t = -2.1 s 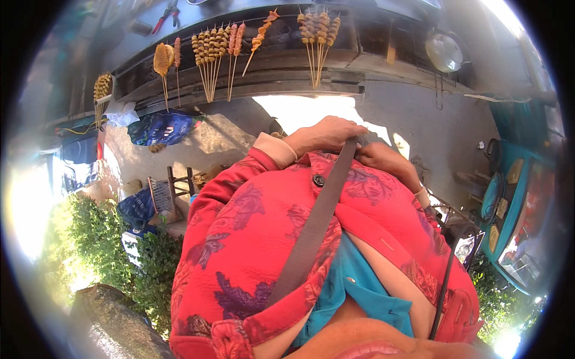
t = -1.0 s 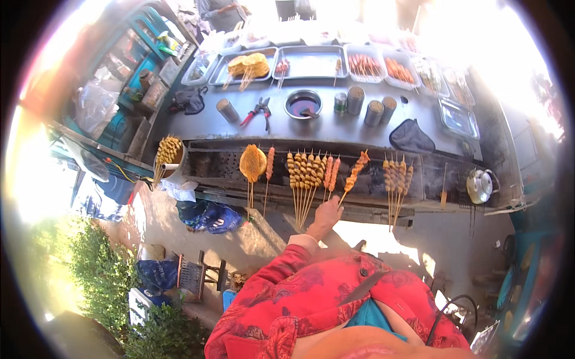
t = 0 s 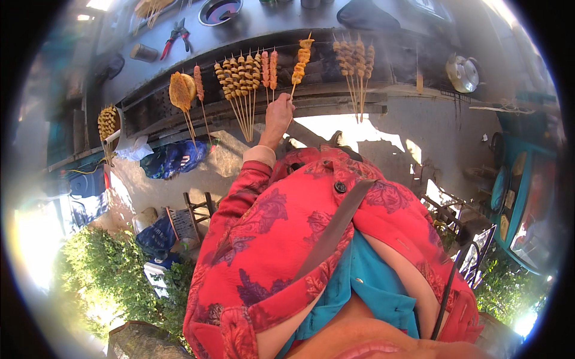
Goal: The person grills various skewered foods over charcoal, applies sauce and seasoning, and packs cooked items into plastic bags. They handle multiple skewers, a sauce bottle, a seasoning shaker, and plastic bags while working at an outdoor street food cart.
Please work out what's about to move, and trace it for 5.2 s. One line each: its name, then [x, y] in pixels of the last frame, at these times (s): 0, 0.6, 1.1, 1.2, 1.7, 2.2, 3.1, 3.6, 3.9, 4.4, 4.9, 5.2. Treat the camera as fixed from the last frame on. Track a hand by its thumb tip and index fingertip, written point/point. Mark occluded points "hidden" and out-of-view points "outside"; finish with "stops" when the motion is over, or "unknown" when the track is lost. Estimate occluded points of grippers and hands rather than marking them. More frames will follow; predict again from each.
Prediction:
green banknote: hidden hidden hidden hidden hidden hidden hidden [355, 194] [344, 197] [361, 195] [339, 192] [344, 201]
left hand: [289, 102]/[291, 101] [372, 191]/[369, 167] [360, 179]/[347, 180] [355, 181]/[340, 181] [355, 180]/[340, 180] [345, 170]/[330, 174] [338, 179]/[327, 185] [342, 178]/[333, 186] [342, 181]/[331, 185] [346, 184]/[339, 184] [329, 188]/[328, 185] [335, 189]/[343, 189]
right hand: [378, 170]/[375, 177] [422, 152]/[407, 154] [357, 204]/[356, 198] [365, 205]/[365, 199] [344, 159]/[346, 147] [349, 175]/[348, 172] [346, 204]/[343, 194] [361, 195]/[355, 190] [357, 199]/[351, 189] [357, 190]/[352, 184] [358, 194]/[345, 190] [330, 189]/[325, 183]

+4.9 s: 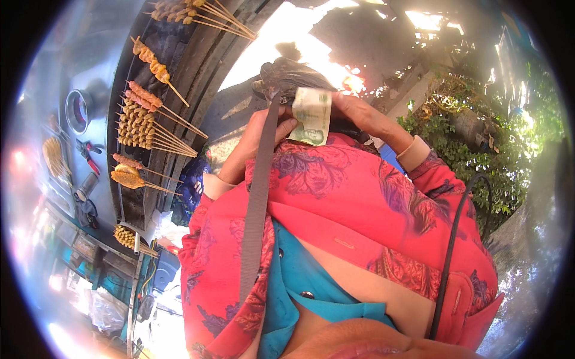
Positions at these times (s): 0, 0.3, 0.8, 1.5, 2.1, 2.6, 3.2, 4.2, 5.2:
green banknote: [311, 116] [319, 126] [334, 110] [266, 110] [215, 114] [228, 88] [253, 100] [30, 161] hidden
left hand: [295, 123]/[293, 119] [299, 122]/[306, 116] [303, 121]/[308, 112] [300, 126]/[307, 120] [210, 127]/[210, 124] [223, 102]/[222, 102] [247, 107]/[232, 100] [30, 160]/[32, 163] [38, 167]/[40, 165]
right hand: [331, 100]/[317, 105] [305, 113]/[297, 110] [357, 111]/[352, 113] [240, 118]/[236, 120] [302, 107]/[299, 105] [340, 101]/[338, 97] [251, 100]/[245, 89] [357, 125]/[361, 133] [348, 127]/[353, 135]

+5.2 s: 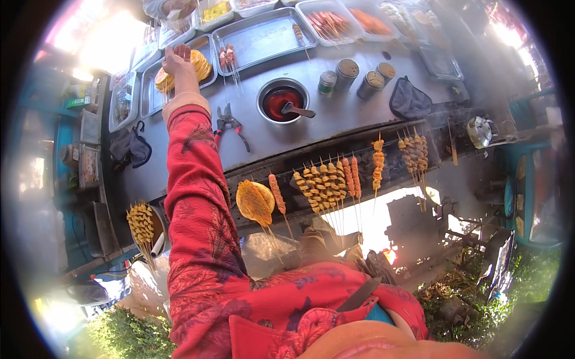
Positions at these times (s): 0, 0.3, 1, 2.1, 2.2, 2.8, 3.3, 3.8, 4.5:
pair of sausage skewers: [352, 177] [352, 177] [352, 177] [352, 177] [352, 177] [352, 177] [343, 170] [338, 173] [347, 174]
left hand: [170, 51]/[171, 53] [187, 57]/[186, 58] [337, 230]/[332, 223] [336, 239]/[335, 231] [337, 239]/[335, 231] [346, 233]/[339, 223] [347, 214]/[336, 203] [341, 214]/[345, 204] [325, 218]/[301, 212]
right hand: [394, 284]/[393, 291] [400, 278]/[399, 284] [419, 226]/[417, 227] [361, 194]/[360, 193] [361, 194]/[360, 193] [365, 199]/[361, 198] [387, 222]/[381, 222] [393, 229]/[387, 228] [391, 228]/[382, 225]

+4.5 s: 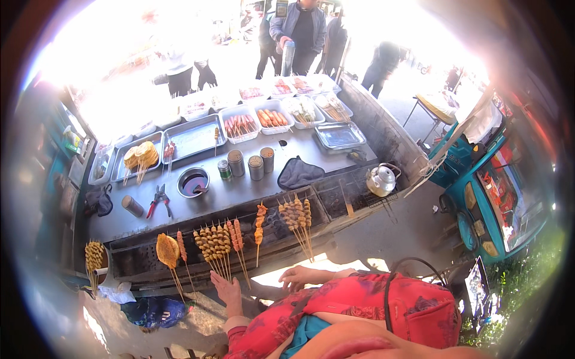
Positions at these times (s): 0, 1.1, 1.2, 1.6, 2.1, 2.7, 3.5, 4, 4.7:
bunch of spiral gluten skewers: [213, 242] [208, 242] [209, 242] [209, 244] [204, 248] [174, 252] stops
white-handled basting brush: [102, 271] [102, 271] [102, 271] [102, 271] [102, 271] [102, 271] [93, 255] [107, 241] [113, 244]
left hand: [233, 280]/[209, 271] [226, 275]/[231, 263] [229, 274]/[235, 263] [229, 273]/[233, 265] [230, 275]/[227, 268] [177, 324]/[177, 322] [103, 285]/[99, 284] [103, 286]/[100, 284] [100, 297]/[95, 294]
right hand: [284, 281]/[280, 282] [290, 281]/[287, 283] [289, 283]/[285, 285] [279, 291]/[277, 292] [264, 276]/[261, 277] [122, 272]/[117, 262] [97, 256]/[95, 255] [106, 229]/[111, 229] [115, 231]/[119, 232]

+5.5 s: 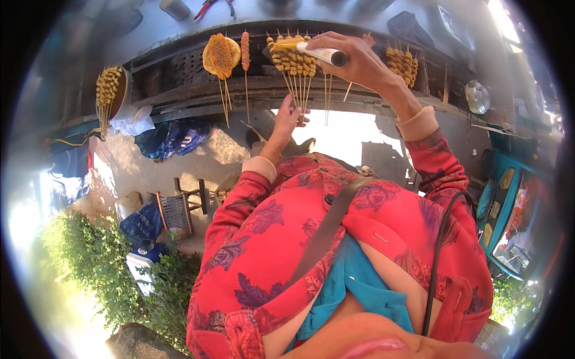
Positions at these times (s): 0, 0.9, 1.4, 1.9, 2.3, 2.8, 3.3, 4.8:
white-handled basting brush: [314, 52] [341, 69] [302, 56] [341, 67] [371, 59] [393, 57] [378, 73] [319, 52]
left hand: [298, 108]/[294, 94] [305, 117]/[305, 109] [303, 115]/[303, 107] [293, 113]/[287, 101] [324, 103]/[317, 94] [324, 99]/[326, 94] [324, 98]/[332, 94] [293, 107]/[300, 95]
right hand: [320, 61]/[312, 47] [355, 81]/[348, 63] [312, 67]/[298, 52] [355, 77]/[348, 62] [376, 70]/[371, 55] [399, 70]/[397, 56] [386, 88]/[382, 73] [332, 65]/[322, 49]

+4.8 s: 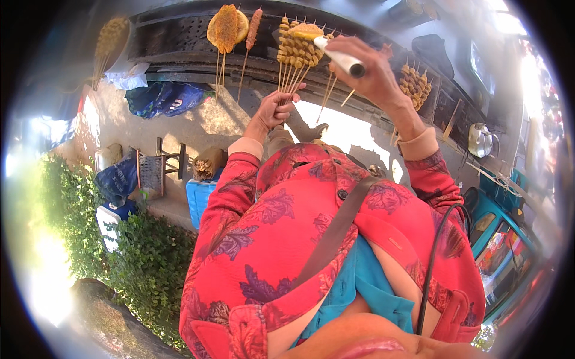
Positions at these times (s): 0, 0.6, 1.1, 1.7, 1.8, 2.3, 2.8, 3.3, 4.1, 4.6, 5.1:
white-handled basting brush: [331, 51] [320, 74] [131, 25] [106, 61] [109, 57] stops
metal seasoning shaker: hidden hidden hidden outside outside [402, 9] [416, 13] [339, 5] [380, 11] outside [355, 18]
left hand: [289, 96]/[300, 86] [284, 82]/[307, 88] [283, 95]/[302, 99] [240, 125]/[256, 127] [250, 125]/[264, 128] [267, 107]/[273, 105] [286, 104]/[285, 98] [291, 104]/[283, 91] [280, 92]/[278, 78] [297, 95]/[305, 88] [293, 92]/[286, 88]
right hand: [340, 68]/[334, 49] [333, 95]/[325, 77] [162, 14]/[148, 5] [114, 60]/[109, 56] [154, 34]/[150, 26] [398, 10]/[410, 4] [422, 21]/[410, 16] [361, 4]/outside [394, 20]/[378, 14] [353, 3]/[345, 2] [373, 25]/[361, 22]

